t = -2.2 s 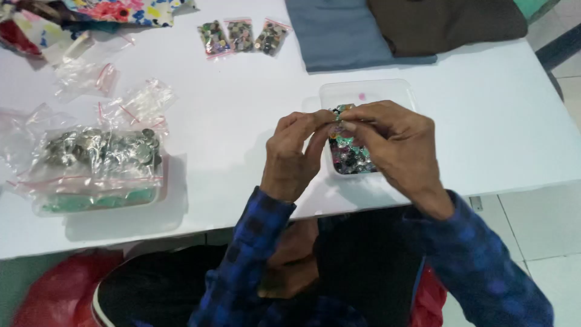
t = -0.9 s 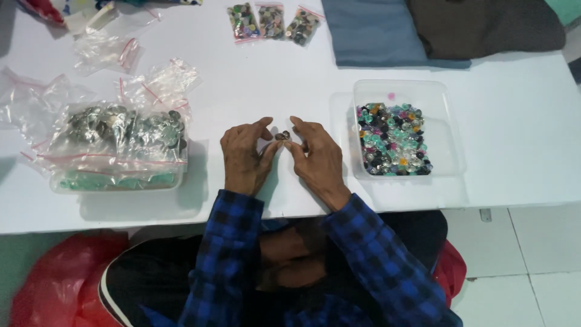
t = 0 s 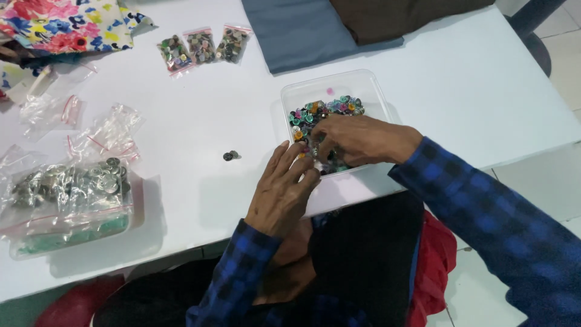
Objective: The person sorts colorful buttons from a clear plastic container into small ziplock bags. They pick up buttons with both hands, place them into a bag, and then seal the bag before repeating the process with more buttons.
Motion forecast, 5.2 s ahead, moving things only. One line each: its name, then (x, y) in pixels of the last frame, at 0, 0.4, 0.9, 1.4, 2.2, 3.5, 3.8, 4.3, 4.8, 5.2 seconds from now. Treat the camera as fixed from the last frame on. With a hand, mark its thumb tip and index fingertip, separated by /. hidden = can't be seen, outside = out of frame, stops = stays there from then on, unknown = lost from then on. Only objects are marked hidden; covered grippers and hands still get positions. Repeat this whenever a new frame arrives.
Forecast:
left hand: (323, 175)/(315, 174) (316, 156)/(313, 150) (301, 138)/(313, 133) (323, 143)/(320, 131) (307, 139)/(314, 131) (302, 130)/(308, 122) (284, 135)/(292, 135) (216, 171)/(213, 168) (217, 167)/(212, 159) (220, 166)/(213, 155)
right hand: (338, 156)/(313, 159) (354, 150)/(345, 149) (326, 143)/(322, 142) (331, 135)/(331, 137) (324, 140)/(323, 138) (312, 123)/(304, 115) (309, 118)/(307, 104) (228, 170)/(221, 167) (229, 162)/(228, 153) (232, 161)/(234, 144)

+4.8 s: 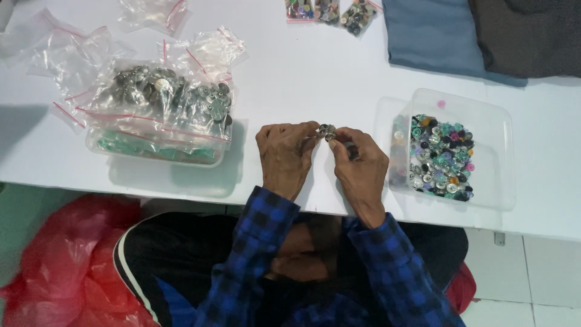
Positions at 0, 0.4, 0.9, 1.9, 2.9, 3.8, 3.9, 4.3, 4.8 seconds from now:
left hand: (315, 140)/(318, 130) (320, 140)/(320, 127) (351, 164)/(353, 152) (428, 162)/(436, 154) (427, 155)/(433, 156) (421, 158)/(439, 151) (421, 159)/(440, 152) (430, 150)/(438, 150) (429, 148)/(439, 147)
right hand: (334, 140)/(337, 131) (337, 140)/(347, 125) (436, 183)/(433, 174) (446, 163)/(432, 158) (439, 167)/(426, 161) (419, 170)/(427, 164) (415, 171)/(428, 162) (427, 172)/(431, 170) (449, 155)/(434, 149)

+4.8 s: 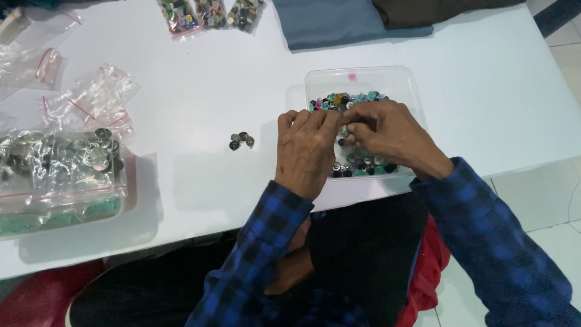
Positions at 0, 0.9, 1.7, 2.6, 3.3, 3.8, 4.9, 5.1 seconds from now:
left hand: (332, 127)/(339, 123) (243, 163)/(238, 160) (229, 162)/(216, 147) (244, 169)/(221, 144) (337, 128)/(344, 130) (335, 104)/(336, 104) (340, 107)/(339, 109) (340, 107)/(344, 107)
right hand: (352, 128)/(338, 125) (264, 181)/(257, 170) (241, 162)/(242, 144) (248, 164)/(253, 140) (364, 115)/(357, 106) (376, 128)/(373, 121) (373, 111)/(362, 112) (375, 111)/(365, 110)

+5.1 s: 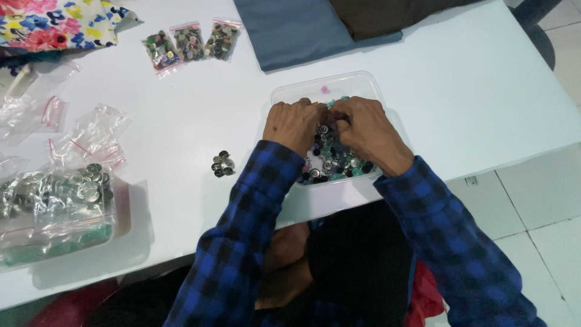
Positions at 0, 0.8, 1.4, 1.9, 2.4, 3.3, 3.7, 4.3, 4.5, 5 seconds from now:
small clear ziplock bag: hidden hidden hidden hidden hidden (97, 127) (85, 140) (104, 133) (97, 130) (173, 164)
left hand: (309, 119)/(314, 119) (287, 115)/(284, 114) (198, 193)/(198, 188) (203, 194)/(194, 183) (181, 192)/(175, 180) (149, 183)/(150, 180) (154, 184)/(158, 183) (157, 181)/(159, 178) (164, 178)/(149, 170) (167, 184)/(175, 173)
right hand: (339, 121)/(330, 121) (319, 108)/(315, 102) (219, 188)/(212, 186) (218, 182)/(213, 170) (201, 189)/(198, 181) (133, 136)/(119, 132) (117, 145)/(108, 137) (113, 120)/(107, 117) (116, 118)/(107, 115) (187, 143)/(168, 125)

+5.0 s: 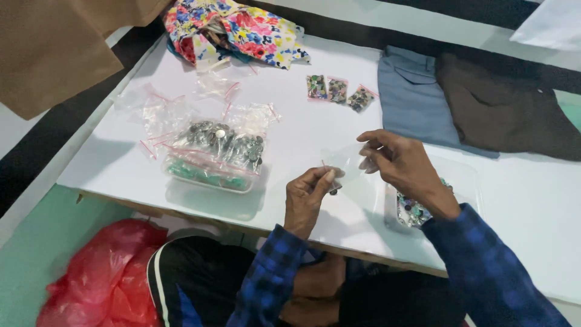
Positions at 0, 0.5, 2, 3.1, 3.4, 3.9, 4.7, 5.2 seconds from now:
small clear ziplock bag: (346, 162) (346, 175) (335, 183) (336, 197) (316, 183) (306, 185) (316, 179) (303, 176)
left hand: (335, 172)/(338, 168) (345, 181)/(347, 183) (328, 193)/(325, 184) (332, 202)/(321, 198) (314, 185)/(305, 177) (301, 182)/(300, 172) (319, 174)/(314, 162) (301, 173)/(296, 159)
right hand: (367, 153)/(360, 137) (346, 183)/(348, 171) (351, 198)/(331, 191) (348, 199)/(344, 194) (345, 180)/(342, 173) (339, 173)/(332, 173) (331, 163)/(321, 160) (342, 178)/(328, 169)

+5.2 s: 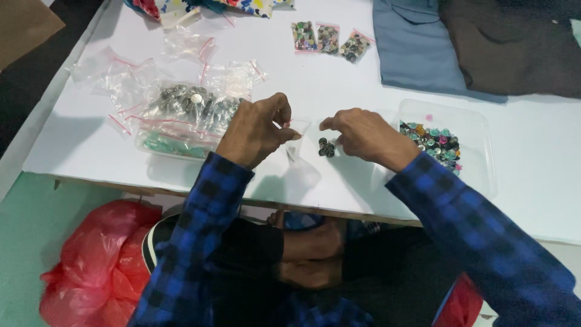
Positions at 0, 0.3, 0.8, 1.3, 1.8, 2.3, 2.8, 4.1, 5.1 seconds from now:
bunch of dark gray buttons: (326, 147) (326, 149) (325, 151) (325, 151) (325, 151) (321, 151) (316, 151) (307, 123) (298, 161)
left hand: (293, 137)/(286, 121) (294, 137)/(286, 124) (294, 136)/(286, 124) (301, 137)/(295, 120) (310, 140)/(304, 111) (297, 136)/(292, 110) (300, 138)/(296, 112) (304, 141)/(297, 114) (305, 146)/(295, 121)
right hand: (340, 139)/(324, 130) (333, 139)/(326, 139) (351, 140)/(347, 137) (347, 141)/(343, 144) (319, 126)/(313, 125) (334, 149)/(330, 144) (346, 129)/(343, 125) (314, 125)/(307, 117) (312, 134)/(302, 127)

